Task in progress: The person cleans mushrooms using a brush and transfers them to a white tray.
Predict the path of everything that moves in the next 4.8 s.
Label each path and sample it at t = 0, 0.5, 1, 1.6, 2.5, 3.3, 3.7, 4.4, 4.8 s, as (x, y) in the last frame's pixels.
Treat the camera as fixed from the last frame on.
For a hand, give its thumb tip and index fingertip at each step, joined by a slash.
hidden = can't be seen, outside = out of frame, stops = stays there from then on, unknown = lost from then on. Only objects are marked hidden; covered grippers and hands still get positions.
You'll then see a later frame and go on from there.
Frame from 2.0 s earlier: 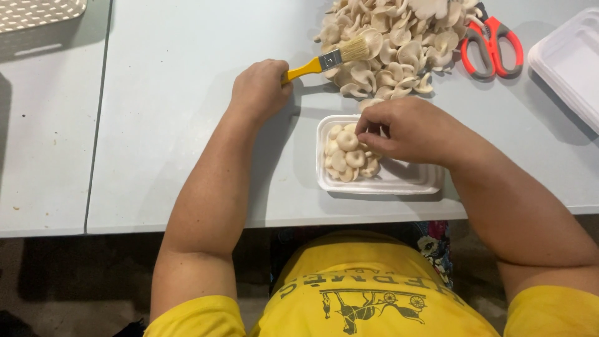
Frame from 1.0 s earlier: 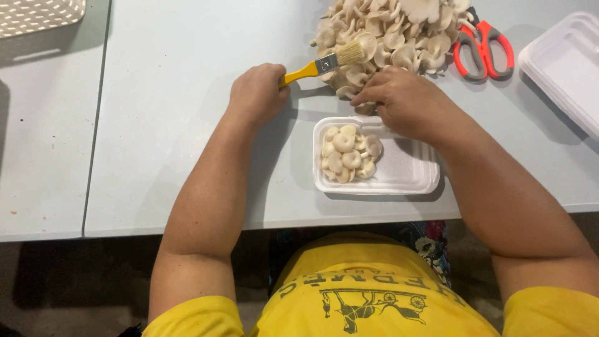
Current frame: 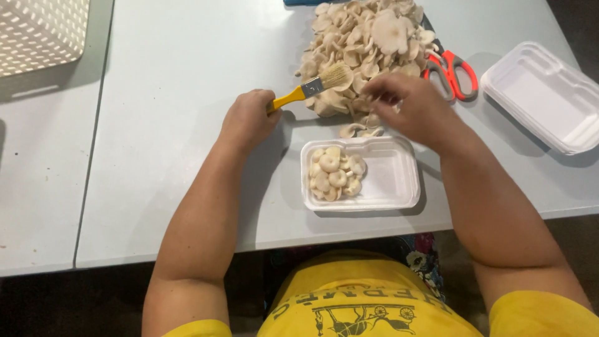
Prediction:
yellow-handled brush: (300, 93) (313, 100) (318, 102) (321, 106) (307, 97) (302, 93) (313, 101) (309, 97) (301, 93)
small round white oyster mushroom: hidden (375, 74) (364, 86) (364, 89) (358, 84) (362, 82) (358, 84) (363, 80) (367, 78)
left hand: (272, 112)/(274, 111) (284, 114)/(278, 119) (289, 118)/(282, 121) (292, 122)/(293, 119) (279, 116)/(279, 114) (273, 113)/(274, 113) (283, 117)/(284, 117) (279, 114)/(280, 115) (272, 113)/(273, 114)
right hand: (373, 111)/(363, 92) (391, 73)/(389, 69) (371, 86)/(366, 80) (371, 87)/(366, 81) (371, 89)/(368, 82) (377, 81)/(374, 75) (370, 88)/(365, 82) (379, 79)/(372, 72) (384, 73)/(375, 67)

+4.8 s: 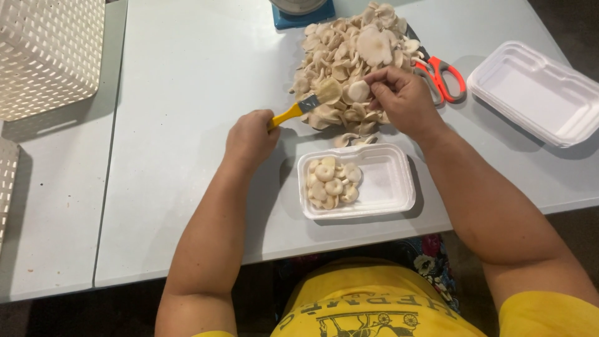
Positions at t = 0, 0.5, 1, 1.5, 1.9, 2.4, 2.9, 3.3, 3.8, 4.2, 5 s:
yellow-handled brush: (298, 110) (312, 115) (308, 114) (296, 107) (314, 117) (310, 114) (293, 104) (308, 112) (285, 103) (307, 113) (307, 113)
small round white oyster mushroom: (358, 91) (350, 97) (352, 91) (353, 89) (347, 96) (346, 94) (350, 91) (346, 95) stops
left hand: (271, 130)/(272, 131) (282, 132)/(282, 132) (279, 131)/(280, 130) (269, 127)/(271, 126) (284, 132)/(284, 130) (280, 132)/(281, 131) (265, 125)/(266, 126) (278, 130)/(280, 130) (259, 125)/(260, 127) (279, 131)/(279, 130) (279, 131)/(280, 129)
right hand: (374, 84)/(365, 80) (363, 94)/(354, 88) (363, 89)/(357, 82) (374, 84)/(362, 80) (364, 90)/(349, 87) (366, 88)/(351, 87) (373, 82)/(358, 82) (364, 91)/(351, 88) (369, 86)/(354, 86) (361, 93)/(347, 92) (363, 93)/(350, 91)

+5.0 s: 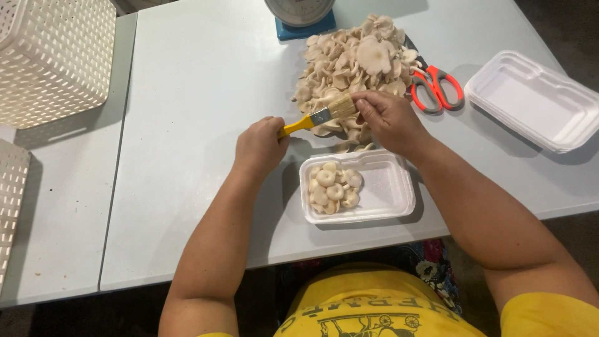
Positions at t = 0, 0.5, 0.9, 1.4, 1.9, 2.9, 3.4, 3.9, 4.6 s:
yellow-handled brush: (309, 121) (290, 112) (305, 120) (291, 114) (302, 118) (295, 116) (308, 122) (305, 118) (301, 117)
left hand: (282, 138)/(283, 137) (267, 135)/(265, 134) (280, 137)/(280, 137) (268, 134)/(269, 135) (276, 138)/(276, 136) (271, 136)/(271, 137) (282, 138)/(282, 138) (278, 137)/(278, 136) (276, 135)/(276, 135)

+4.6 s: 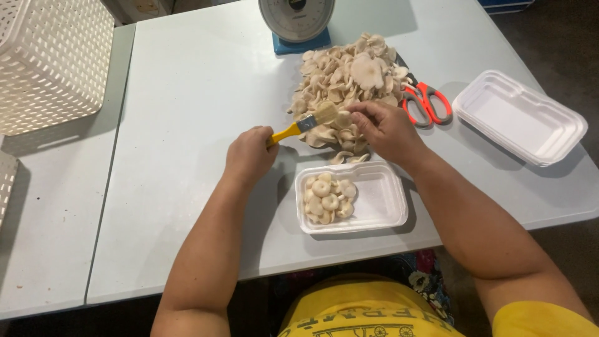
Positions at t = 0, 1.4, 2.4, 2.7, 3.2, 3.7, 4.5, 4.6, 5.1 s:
yellow-handled brush: (296, 128) (291, 125) (308, 135) (295, 128) (302, 131) (302, 132) (307, 133) (303, 131) (301, 132)
left hand: (271, 146)/(271, 146) (266, 145)/(266, 146) (282, 150)/(283, 149) (270, 147)/(270, 146) (277, 148)/(277, 147) (277, 148)/(278, 147) (282, 150)/(284, 148) (278, 148)/(279, 147) (275, 148)/(277, 146)

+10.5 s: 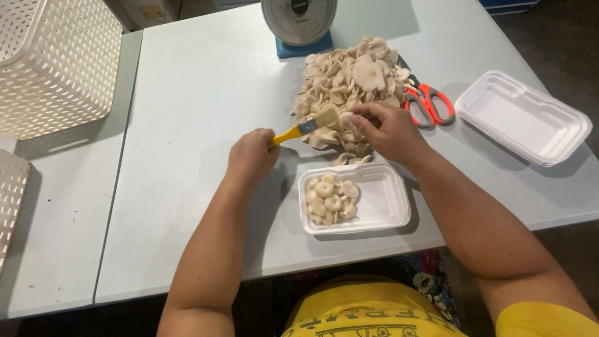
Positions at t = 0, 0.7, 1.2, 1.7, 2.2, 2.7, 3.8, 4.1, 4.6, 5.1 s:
yellow-handled brush: (298, 131) (305, 136) (298, 132) (297, 131) (308, 136) (290, 124) (303, 141) (298, 136) (294, 138) (300, 143)
small round white oyster mushroom: (347, 120) (345, 121) (347, 119) (344, 122) (343, 121) (349, 120) (341, 225) stops
left hand: (273, 149)/(272, 148) (281, 151)/(281, 149) (272, 148)/(273, 145) (271, 149)/(273, 146) (281, 152)/(283, 150) (265, 145)/(264, 144) (275, 155)/(271, 159) (273, 156)/(267, 159) (268, 157)/(261, 161) (282, 163)/(273, 167)
right hand: (353, 118)/(352, 112) (354, 118)/(351, 113) (355, 117)/(353, 112) (354, 119)/(350, 116) (354, 120)/(350, 116) (367, 121)/(357, 111) (351, 216)/(348, 218) (352, 218)/(345, 219) (361, 154)/(361, 151) (353, 164)/(352, 156)

